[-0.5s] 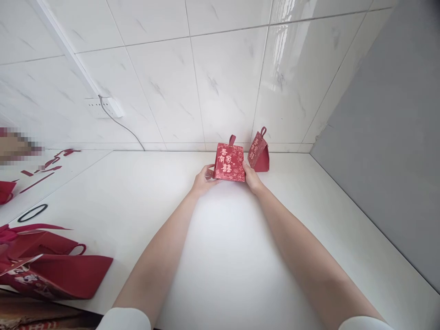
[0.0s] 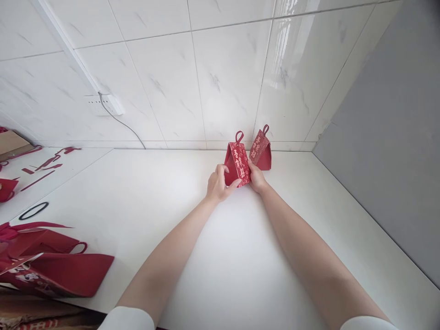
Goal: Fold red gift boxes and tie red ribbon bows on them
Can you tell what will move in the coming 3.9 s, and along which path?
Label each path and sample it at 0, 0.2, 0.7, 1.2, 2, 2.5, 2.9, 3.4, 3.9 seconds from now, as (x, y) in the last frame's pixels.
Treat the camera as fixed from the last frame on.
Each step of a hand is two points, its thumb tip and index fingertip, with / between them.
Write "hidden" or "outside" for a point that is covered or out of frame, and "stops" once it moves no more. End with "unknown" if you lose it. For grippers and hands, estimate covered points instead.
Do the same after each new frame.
red triangular gift box with gold print and loop handle: (237, 165) (238, 164) (228, 159) (228, 160) (224, 167) stops
left hand: (238, 180)/(229, 173) (239, 177)/(232, 177) (217, 167)/(217, 173) (217, 169)/(213, 175) (214, 180)/(212, 177) (219, 181)/(215, 176) (208, 167)/(207, 167) (223, 176)/(219, 179) (221, 176)/(220, 181)
right hand: (249, 159)/(240, 161) (248, 158)/(239, 158) (238, 168)/(240, 167) (235, 168)/(239, 171) (237, 178)/(238, 175) (237, 172)/(238, 170) (249, 161)/(244, 170) (231, 174)/(233, 178) (231, 175)/(232, 178)

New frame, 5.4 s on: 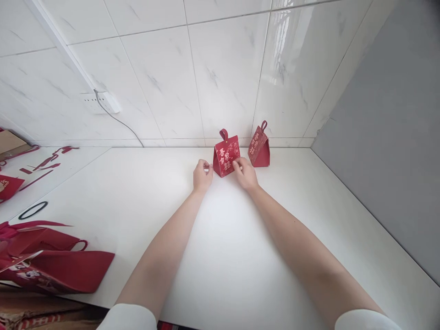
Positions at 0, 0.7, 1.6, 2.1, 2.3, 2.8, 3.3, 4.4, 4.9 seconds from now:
red triangular gift box with gold print and loop handle: (226, 157) (222, 165) (222, 155) (222, 154) (224, 157) (227, 162) stops
left hand: (212, 166)/(211, 166) (213, 177)/(210, 175) (211, 164)/(209, 159) (213, 173)/(211, 165) (213, 174)/(213, 165) (220, 167)/(215, 158) (215, 168)/(214, 167) (214, 167)/(215, 161) (214, 166)/(218, 163)
right hand: (235, 164)/(233, 164) (236, 175)/(237, 173) (233, 164)/(235, 161) (232, 172)/(233, 163) (234, 172)/(233, 161) (239, 161)/(241, 154) (238, 165)/(239, 165) (237, 166)/(236, 159) (237, 164)/(235, 160)

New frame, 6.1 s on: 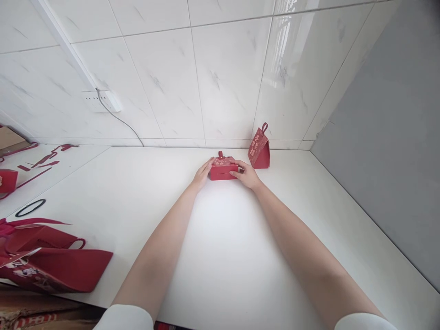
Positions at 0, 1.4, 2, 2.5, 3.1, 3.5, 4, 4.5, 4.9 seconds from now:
left hand: (211, 163)/(216, 157) (221, 177)/(219, 162) (217, 169)/(220, 163) (218, 169)/(219, 163) (213, 171)/(216, 167) (222, 170)/(217, 155) (222, 171)/(216, 154) (198, 158)/(207, 166) (214, 166)/(214, 164)
right hand: (232, 172)/(230, 162) (231, 177)/(231, 160) (231, 176)/(231, 160) (231, 176)/(232, 159) (226, 172)/(225, 155) (227, 173)/(228, 156) (228, 172)/(230, 154) (234, 172)/(226, 159) (239, 164)/(239, 155)

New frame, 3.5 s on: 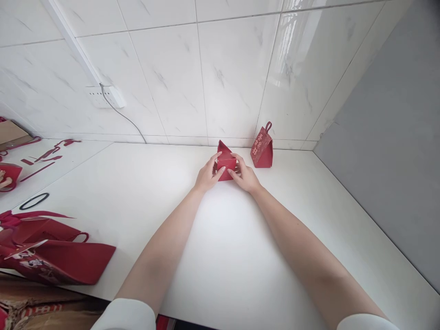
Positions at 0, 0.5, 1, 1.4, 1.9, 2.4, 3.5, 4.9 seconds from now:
left hand: (224, 168)/(220, 153) (225, 169)/(219, 152) (201, 156)/(210, 164) (217, 164)/(216, 162) (216, 173)/(214, 166) (215, 173)/(215, 166) (213, 163)/(213, 172) (225, 171)/(223, 172)
right hand: (229, 171)/(231, 154) (230, 170)/(233, 152) (236, 170)/(229, 157) (241, 162)/(241, 154) (238, 167)/(235, 155) (236, 169)/(235, 155) (241, 160)/(234, 159) (239, 163)/(232, 162)

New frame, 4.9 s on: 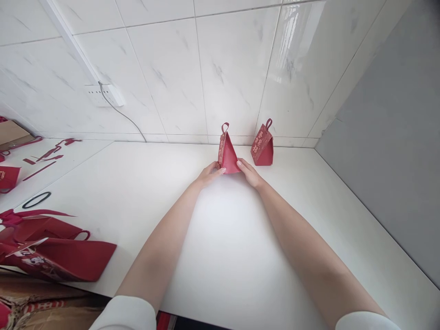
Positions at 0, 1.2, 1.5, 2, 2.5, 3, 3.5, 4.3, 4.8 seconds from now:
left hand: (225, 169)/(223, 170) (228, 179)/(221, 171) (228, 180)/(222, 171) (228, 179)/(222, 171) (219, 165)/(217, 166) (226, 178)/(222, 169) (226, 177)/(222, 168) (208, 159)/(210, 162) (216, 171)/(217, 164)
right hand: (239, 161)/(232, 160) (235, 167)/(236, 169) (237, 166)/(237, 170) (237, 169)/(236, 169) (234, 171)/(238, 177) (235, 168)/(235, 169) (236, 178)/(236, 175) (236, 170)/(235, 164) (236, 167)/(237, 165)

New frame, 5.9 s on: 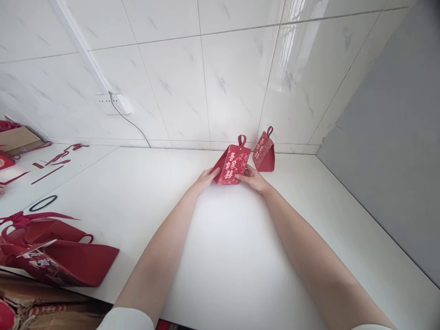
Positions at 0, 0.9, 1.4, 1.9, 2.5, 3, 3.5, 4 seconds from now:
red triangular gift box with gold print and loop handle: (232, 165) (229, 170) (232, 170) (230, 167) (232, 167) (233, 172) (236, 192) (234, 196)
left hand: (221, 171)/(224, 169) (218, 169)/(222, 168) (223, 176)/(225, 172) (218, 168)/(224, 167) (219, 175)/(222, 169) (225, 164)/(227, 155) (228, 177)/(232, 175) (229, 176)/(233, 178)
right hand: (237, 177)/(236, 166) (242, 165)/(238, 178) (244, 161)/(237, 161) (245, 165)/(243, 157) (244, 169)/(240, 168) (251, 155)/(243, 154) (251, 176)/(244, 179) (248, 176)/(242, 178)

